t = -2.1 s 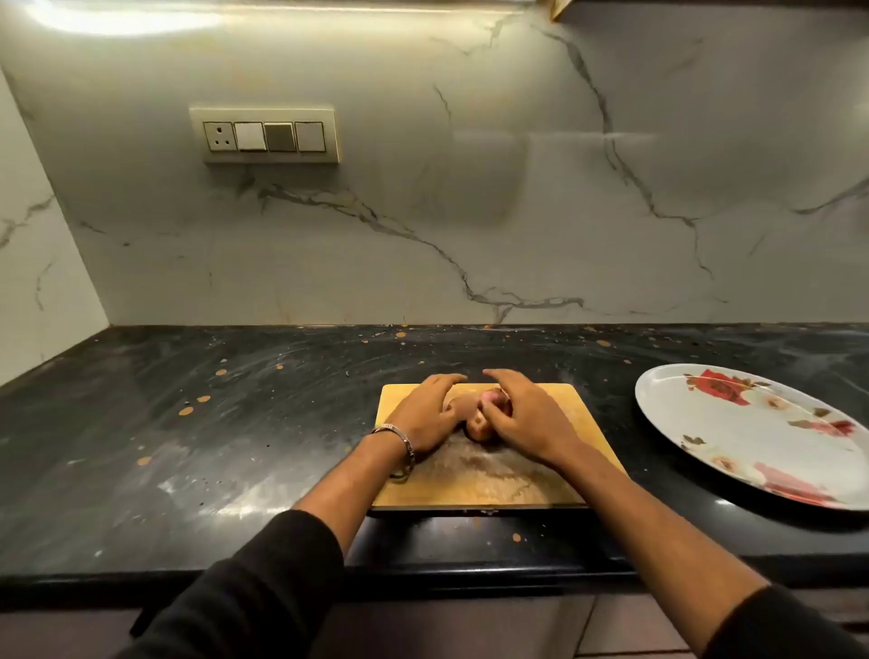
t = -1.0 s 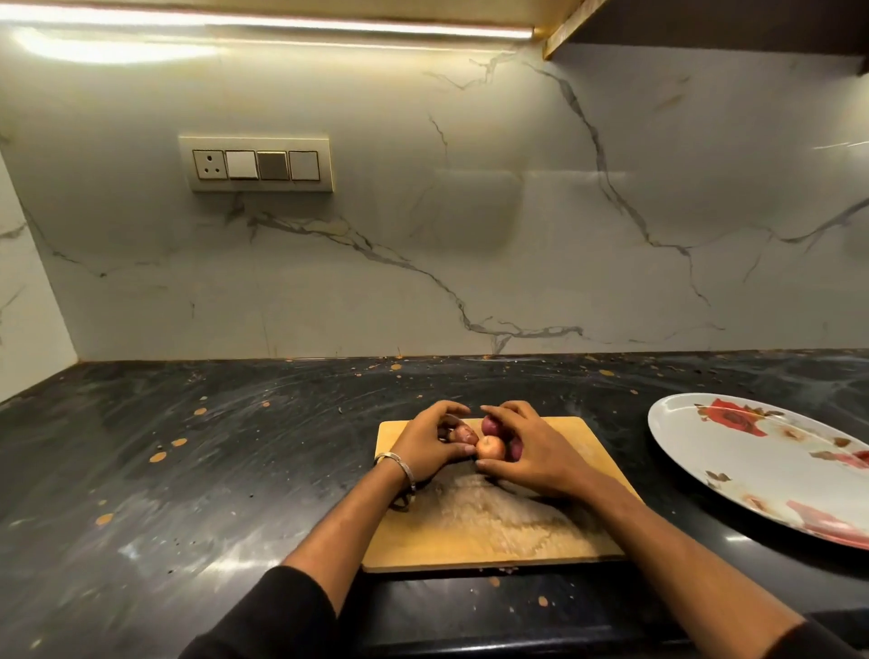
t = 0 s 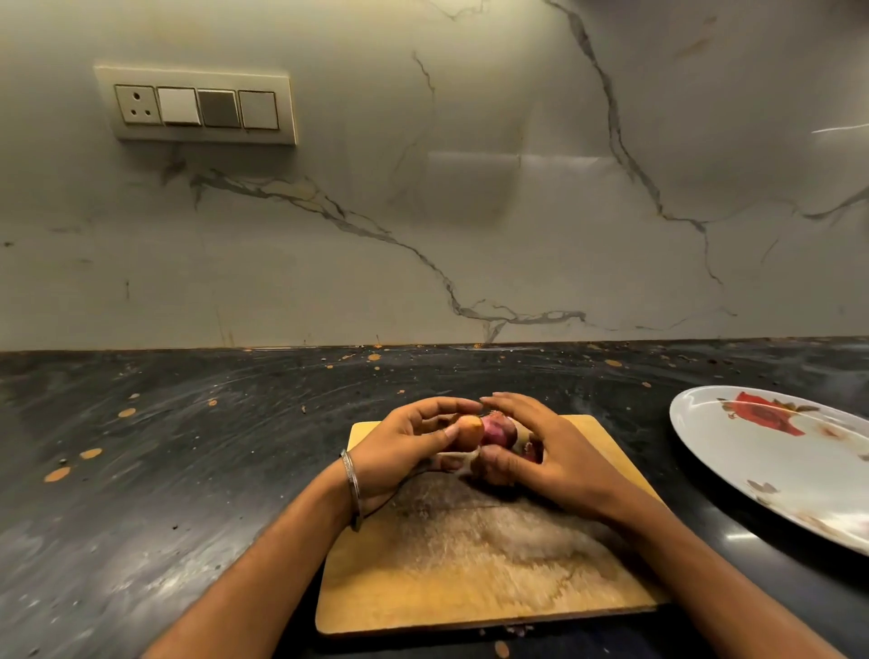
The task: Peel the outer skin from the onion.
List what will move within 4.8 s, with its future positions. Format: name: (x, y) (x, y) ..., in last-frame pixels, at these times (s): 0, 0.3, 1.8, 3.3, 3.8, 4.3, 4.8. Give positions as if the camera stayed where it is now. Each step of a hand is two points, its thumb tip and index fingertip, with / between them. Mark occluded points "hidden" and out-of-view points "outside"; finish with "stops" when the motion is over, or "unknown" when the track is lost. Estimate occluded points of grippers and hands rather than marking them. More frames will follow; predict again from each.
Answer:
small red onion: (466, 432) (456, 423) (453, 398) (453, 403) (454, 395) (442, 392) (450, 403)
left hand: (459, 429)/(476, 408) (451, 414)/(471, 409) (458, 422)/(453, 371) (443, 393)/(461, 378) (445, 396)/(461, 379) (433, 387)/(447, 367) (451, 416)/(450, 397)
right hand: (484, 449)/(481, 397) (490, 440)/(478, 413) (472, 401)/(469, 383) (470, 411)/(465, 388) (477, 401)/(470, 387) (453, 428)/(453, 415) (473, 404)/(464, 395)

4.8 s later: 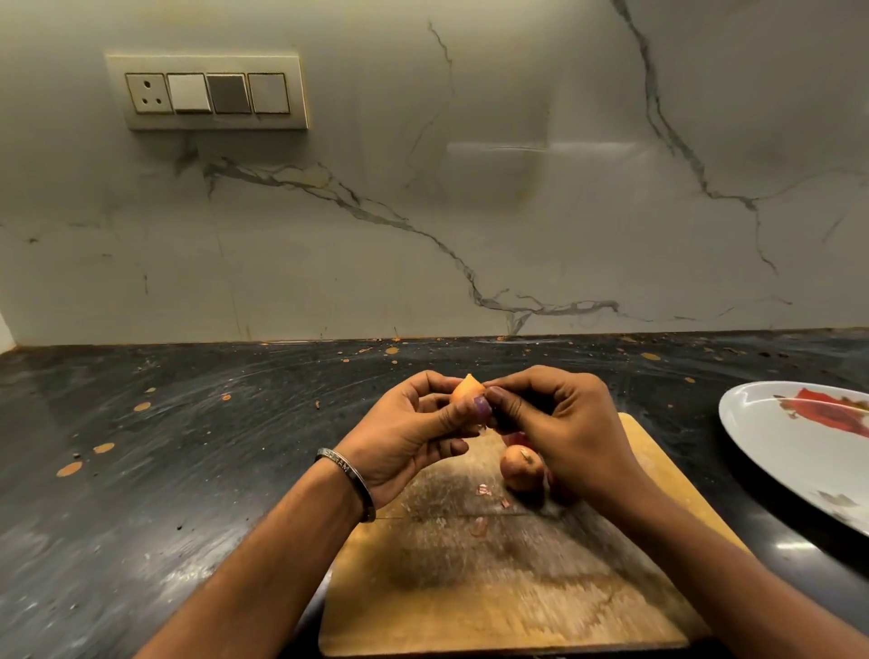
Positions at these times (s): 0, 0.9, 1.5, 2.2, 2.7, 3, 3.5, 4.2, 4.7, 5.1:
left hand: (471, 414)/(470, 392) (455, 388)/(470, 362) (468, 396)/(480, 389) (461, 381)/(478, 388) (471, 388)/(469, 377) (459, 394)/(468, 377) (452, 385)/(463, 372) (443, 380)/(454, 368) (461, 397)/(471, 381) (457, 387)/(467, 377)
right hand: (495, 400)/(485, 390) (500, 400)/(490, 393) (497, 396)/(490, 390) (493, 401)/(483, 389) (481, 410)/(478, 369) (478, 415)/(479, 372) (474, 420)/(477, 375) (481, 410)/(475, 369) stops

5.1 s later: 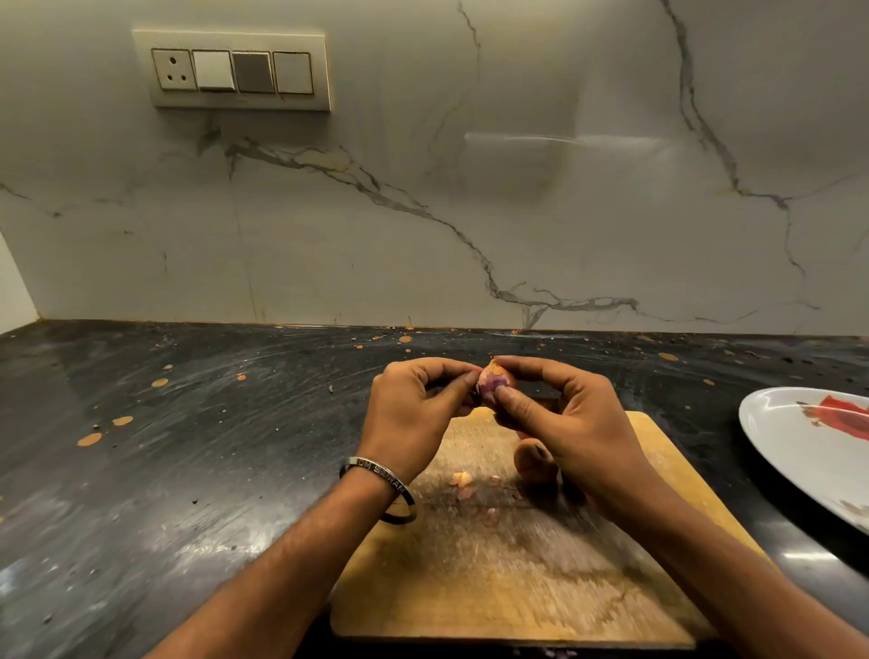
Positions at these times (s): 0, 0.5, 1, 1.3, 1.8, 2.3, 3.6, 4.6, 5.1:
left hand: (473, 377)/(485, 367) (495, 390)/(500, 365) (492, 388)/(495, 373) (483, 388)/(482, 376) (475, 384)/(482, 387) (477, 379)/(486, 366) stops
right hand: (500, 399)/(497, 360) (502, 407)/(505, 366) (501, 412)/(503, 367) (503, 410)/(501, 367) (515, 384)/(492, 371) (506, 404)/(506, 358) stops

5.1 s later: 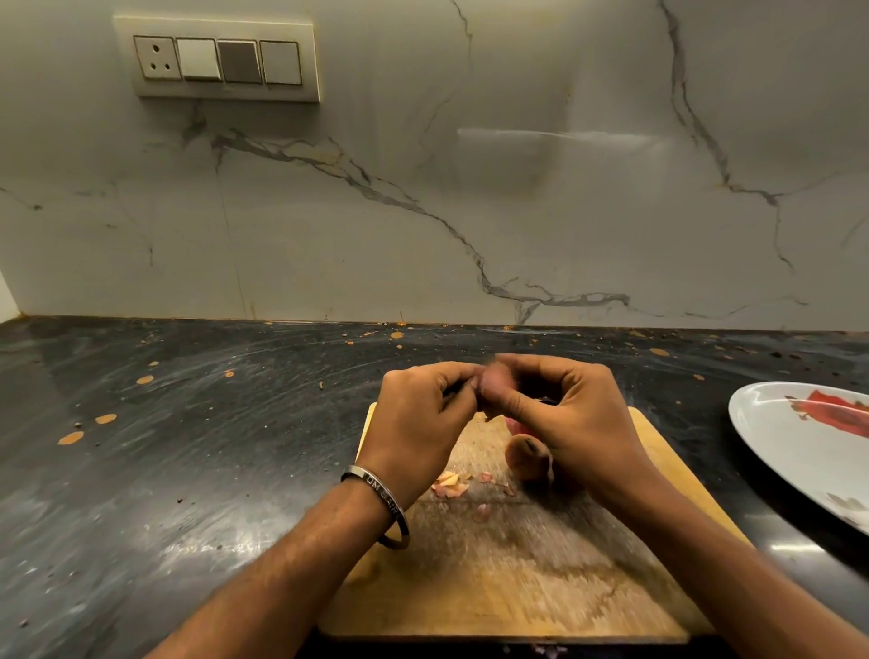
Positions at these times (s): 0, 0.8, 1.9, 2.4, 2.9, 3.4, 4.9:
small red onion: (497, 385) (489, 382) (507, 366) (514, 365) (508, 366) (502, 381) (503, 389)
left hand: (470, 379)/(482, 360) (467, 370)/(473, 354) (490, 395)/(491, 397) (495, 398)/(485, 422) (497, 385)/(489, 363) (472, 379)/(483, 365) (479, 381)/(486, 364)
right hand: (494, 399)/(497, 353) (490, 396)/(491, 352) (530, 362)/(513, 338) (532, 357)/(515, 336) (518, 366)/(519, 349) (492, 410)/(508, 366) (477, 421)/(496, 363)

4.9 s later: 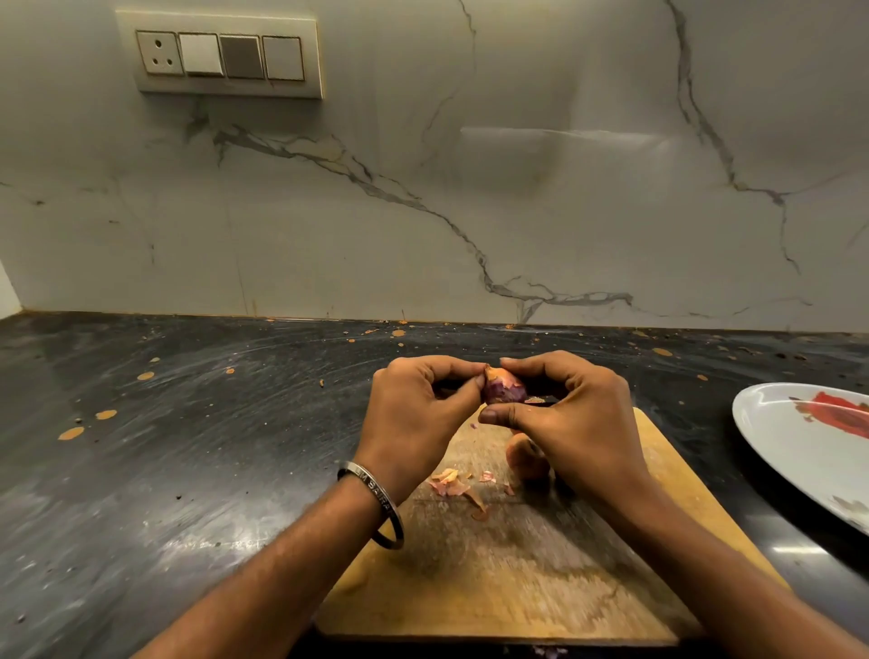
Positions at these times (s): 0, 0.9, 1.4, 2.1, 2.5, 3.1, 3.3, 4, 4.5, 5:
small red onion: (504, 387) (498, 376) (497, 377) (504, 373) (505, 370) (517, 357) (512, 359) (523, 355) (506, 375) (506, 379)
left hand: (480, 379)/(487, 362) (471, 371)/(479, 358) (470, 368)/(475, 362) (474, 369)/(487, 365) (483, 369)/(497, 368) (472, 359)/(491, 362) (447, 356)/(468, 373) (503, 426)/(471, 459) (478, 373)/(486, 356) (478, 375)/(485, 358)
right hand: (478, 419)/(497, 361) (499, 387)/(494, 347) (498, 387)/(494, 344) (517, 368)/(495, 347) (514, 366)/(494, 347) (524, 355)/(507, 342) (523, 354)/(505, 343) (536, 348)/(512, 338) (493, 402)/(494, 352) (489, 409)/(499, 356)

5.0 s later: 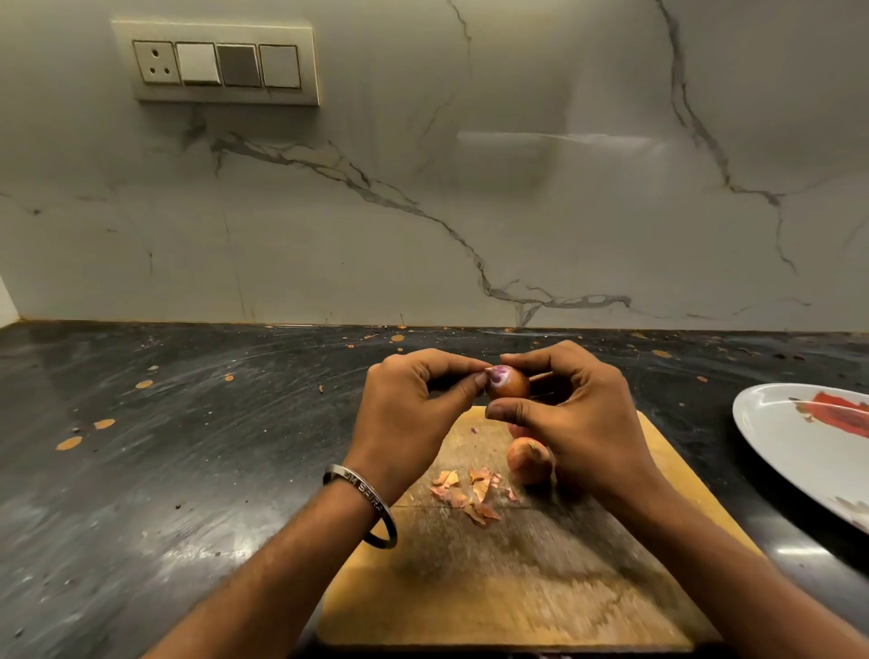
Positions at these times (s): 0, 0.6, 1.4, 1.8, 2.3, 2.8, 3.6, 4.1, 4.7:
small red onion: (506, 383) (501, 387) (501, 377) (502, 373) (486, 392) (486, 387) (505, 373) (500, 374) (499, 378)
left hand: (479, 380)/(485, 363) (470, 379)/(484, 363) (469, 373)/(479, 368) (472, 357)/(483, 359) (464, 371)/(471, 366) (442, 362)/(451, 357) (494, 389)/(492, 358) (499, 394)/(480, 366) (479, 390)/(483, 386)
right hand: (490, 414)/(500, 360) (487, 417)/(494, 363) (504, 393)/(495, 357) (503, 386)/(496, 350) (483, 406)/(490, 353) (490, 416)/(487, 363) (519, 368)/(501, 354) (506, 379)/(493, 347) (505, 391)/(490, 357)

